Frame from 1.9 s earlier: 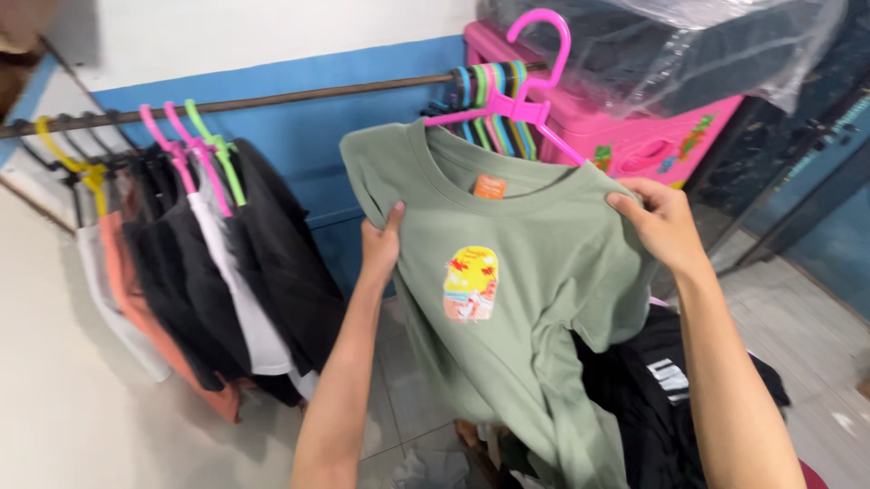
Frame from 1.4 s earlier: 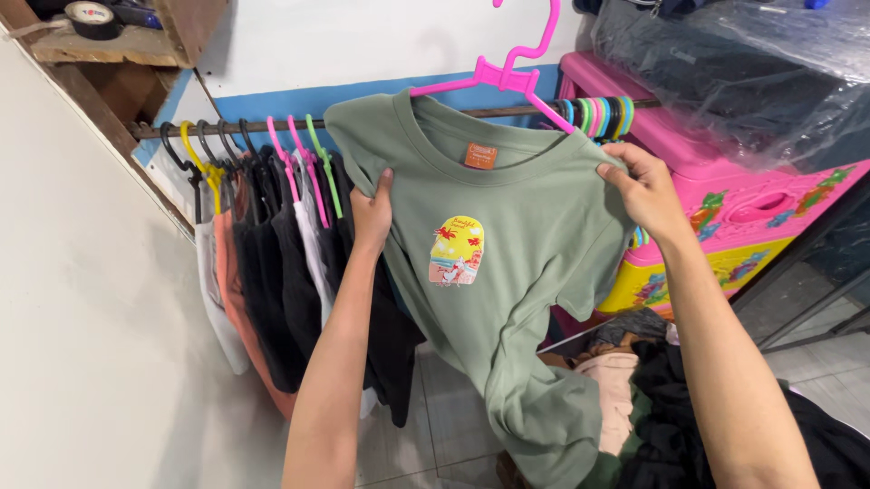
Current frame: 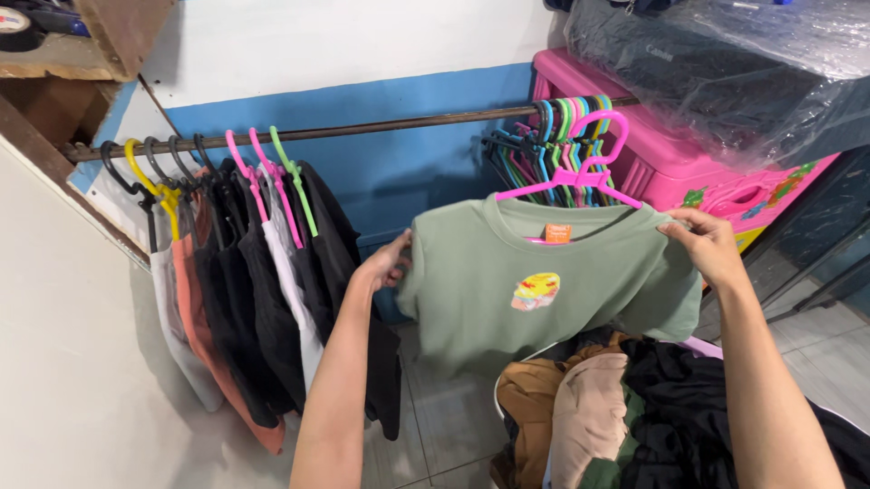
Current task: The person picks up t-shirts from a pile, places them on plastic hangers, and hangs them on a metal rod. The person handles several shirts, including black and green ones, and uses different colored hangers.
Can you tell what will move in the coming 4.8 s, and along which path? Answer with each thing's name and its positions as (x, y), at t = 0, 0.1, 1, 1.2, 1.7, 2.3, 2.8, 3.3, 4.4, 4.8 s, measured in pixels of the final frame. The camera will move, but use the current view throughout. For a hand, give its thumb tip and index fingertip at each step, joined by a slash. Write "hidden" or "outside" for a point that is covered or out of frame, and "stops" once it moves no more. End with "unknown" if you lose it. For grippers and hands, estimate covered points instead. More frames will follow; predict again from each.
sage green t-shirt with yellow print: (537, 285) (548, 291) (567, 279) (565, 268) (568, 276) (562, 301) (551, 297) (524, 291) (475, 275) (466, 278)
pink plastic hanger: (579, 177) (583, 185) (662, 170) (663, 162) (668, 169) (598, 202) (572, 197) (539, 195) (480, 163) (478, 170)
left hand: (406, 234)/(413, 247) (416, 242)/(420, 249) (381, 213)/(388, 212) (371, 219)/(383, 206) (366, 219)/(367, 198) (501, 218)/(497, 240) (492, 195)/(491, 195) (521, 201)/(526, 185) (458, 164)/(469, 154) (455, 171)/(467, 160)
right hand: (665, 228)/(663, 217) (670, 232)/(668, 219) (734, 241)/(733, 231) (730, 237)/(730, 227) (736, 244)/(736, 233) (689, 244)/(684, 230) (663, 243)/(660, 231) (630, 234)/(627, 222) (604, 262)/(612, 256) (632, 255)/(636, 238)

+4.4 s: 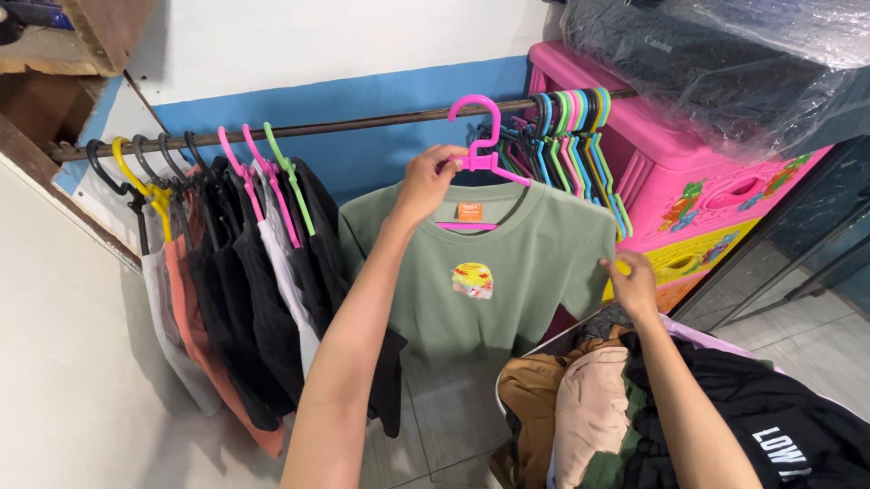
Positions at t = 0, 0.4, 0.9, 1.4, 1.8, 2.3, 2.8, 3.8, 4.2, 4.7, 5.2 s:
sage green t-shirt with yellow print: (476, 278) (473, 285) (462, 292) (424, 296) (370, 281) (346, 248) (337, 244) (374, 300) stops
pink plastic hanger: (478, 162) (477, 169) (473, 174) (394, 155) (340, 147) (309, 154) (303, 161) (316, 183) stops
left hand: (456, 163)/(467, 152) (453, 170)/(465, 159) (454, 171)/(461, 161) (429, 181)/(401, 160) (366, 177)/(351, 150) (338, 184)/(322, 162) (327, 195)/(315, 168) (366, 227)/(352, 189) (471, 279)/(456, 237) (611, 357)/(604, 311) (708, 428)/(705, 379)
right hand: (603, 260)/(610, 254) (631, 253)/(635, 236) (552, 260)/(547, 250) (453, 251)/(455, 242) (378, 244)/(382, 235) (346, 250)/(349, 240) (337, 249)/(341, 241) (368, 273)/(384, 232) (467, 298)/(487, 256) (606, 359)/(636, 320) (723, 428)/(764, 397)

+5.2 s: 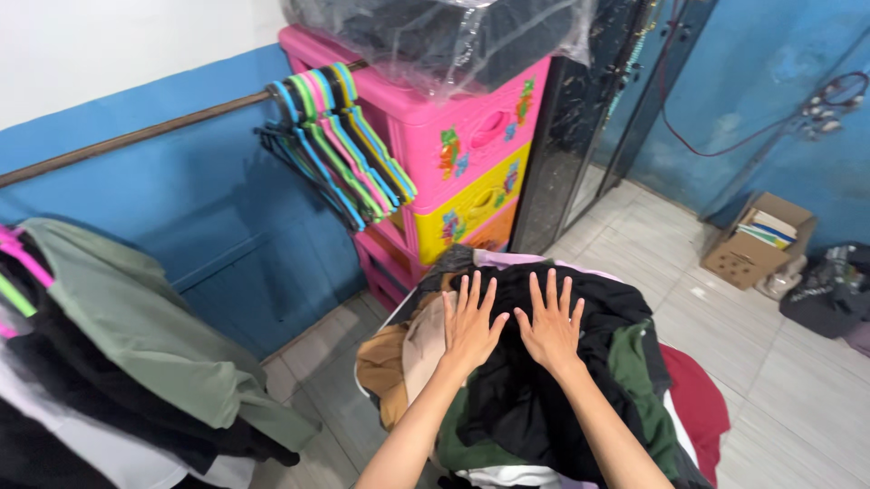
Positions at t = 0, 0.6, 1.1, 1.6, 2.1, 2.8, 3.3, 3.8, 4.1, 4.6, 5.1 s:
black LOW N' SLOW t-shirt: (530, 367) (530, 367) (558, 372) (544, 330) (539, 344) (546, 338) (538, 333) (549, 340) (551, 325) (552, 323) (543, 305)
left hand: (506, 317)/(492, 279) (518, 343)/(511, 306) (505, 309)/(507, 295) (481, 232)/(482, 225) (466, 295)/(463, 285) (460, 292)/(459, 285) (414, 359)/(427, 351) (504, 271)/(512, 261) (512, 268)/(520, 263) (528, 277)/(524, 277) (499, 230)/(496, 238)
right hand: (516, 312)/(534, 275) (552, 343)/(574, 309) (588, 331)/(594, 327) (586, 267)/(587, 266) (604, 298)/(614, 295) (629, 314)/(624, 313) (675, 244)/(676, 252) (633, 275)/(651, 272) (631, 278)/(642, 277) (629, 289)/(635, 289) (663, 267)/(662, 265)

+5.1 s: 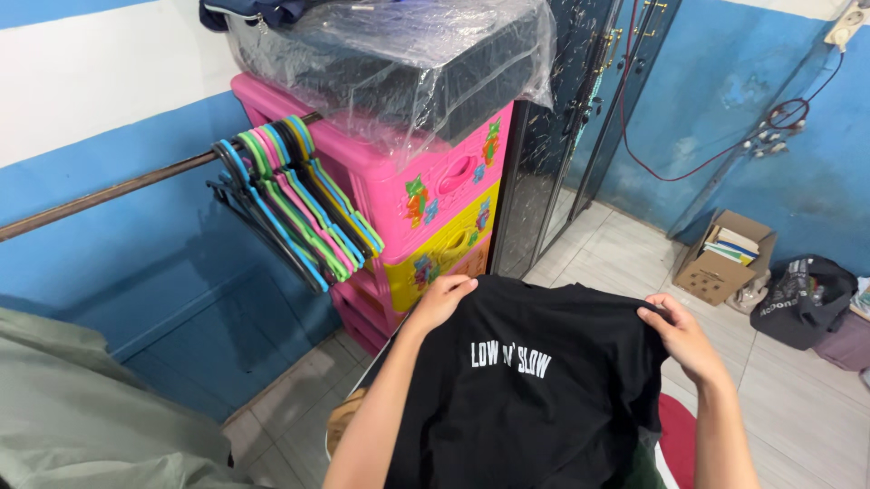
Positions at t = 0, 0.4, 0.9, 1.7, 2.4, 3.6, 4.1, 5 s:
black LOW N' SLOW t-shirt: (523, 387) (519, 461) (515, 475) (513, 484) (524, 453) (549, 425) (402, 345) (402, 345)
left hand: (474, 285)/(471, 292) (464, 393)/(477, 380) (474, 395)/(476, 384) (401, 366)/(398, 353) (419, 327)/(414, 324) (489, 302)/(487, 298) (472, 309)/(469, 290) (279, 258)/(267, 241)
right hand: (643, 314)/(642, 312) (646, 399)/(641, 395) (650, 454)/(636, 431) (719, 454)/(714, 434) (650, 374)/(647, 370) (633, 354)/(630, 357) (616, 339)/(617, 324) (344, 297)/(340, 281)

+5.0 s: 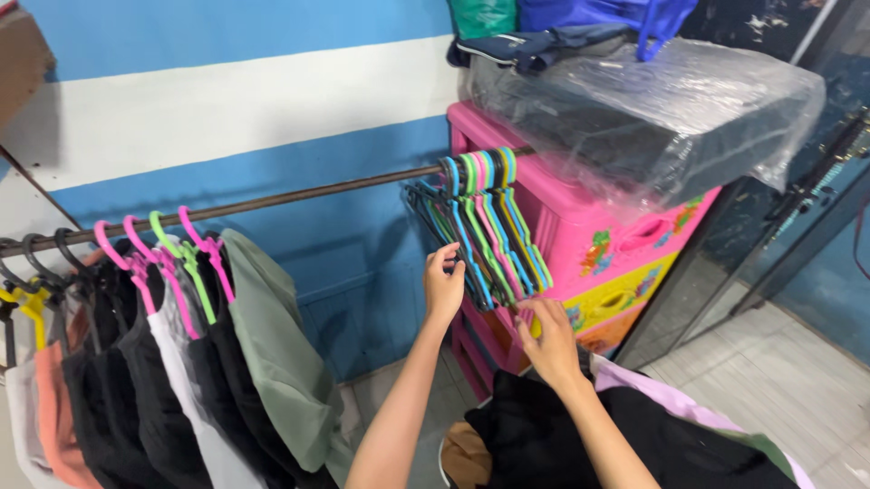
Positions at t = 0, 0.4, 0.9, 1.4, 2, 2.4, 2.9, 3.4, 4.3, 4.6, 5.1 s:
black LOW N' SLOW t-shirt: (639, 441) (639, 441) (639, 441) (639, 441) (639, 441) (639, 441) (639, 441) (639, 441) outside outside outside
dark grey plastic hanger: hidden (441, 213) (438, 206) (416, 208) (431, 265) (493, 323) (581, 382) (592, 391) (606, 362) (667, 365) (726, 406)
left hand: (461, 263)/(457, 246) (451, 222)/(441, 208) (452, 220)/(446, 210) (423, 222)/(415, 206) (441, 267)/(413, 238) (475, 322)/(473, 301) (546, 381)/(551, 369) (564, 395)/(570, 384) (570, 356)/(580, 347) (625, 355)/(637, 348) (678, 401)/(691, 392)
right hand: (520, 320)/(522, 304) (473, 283)/(476, 266) (463, 281)/(465, 261) (438, 288)/(437, 265) (485, 337)/(482, 314) (573, 387)/(571, 372) (679, 452)/(672, 437) (724, 463)/(715, 453) outside/(762, 457) outside/(764, 448) (748, 453)/(753, 420)

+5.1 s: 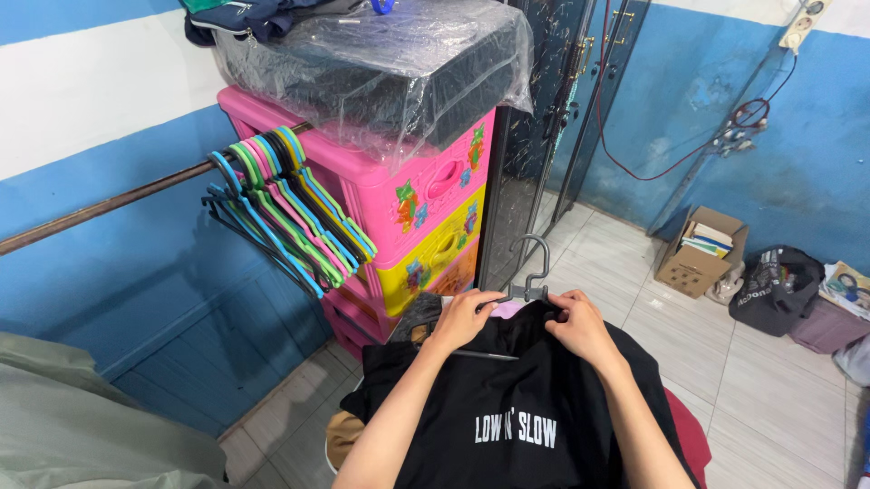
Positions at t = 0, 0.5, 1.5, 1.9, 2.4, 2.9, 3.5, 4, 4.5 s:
black LOW N' SLOW t-shirt: (517, 407) (522, 410) (517, 410) (503, 410) (506, 412) (505, 419) (496, 416) (480, 415) (467, 423)
dark grey plastic hanger: (527, 295) (533, 290) (550, 290) (560, 300) (555, 308) (547, 298) (526, 300) (477, 279) (428, 290)
left hand: (494, 307)/(501, 296) (501, 300)/(509, 283) (455, 343)/(459, 330) (431, 324)/(436, 314) (429, 314)/(438, 302) (436, 306)/(443, 294) (437, 322)/(432, 322) (410, 322)/(401, 318) (373, 333)/(362, 334)
right hand: (551, 324)/(549, 298) (554, 303)/(559, 307) (559, 299)/(560, 305) (569, 310)/(567, 313) (563, 317)/(562, 306) (562, 303)/(565, 312) (543, 303)/(534, 295) (526, 291)/(520, 271) (514, 310)/(509, 294)

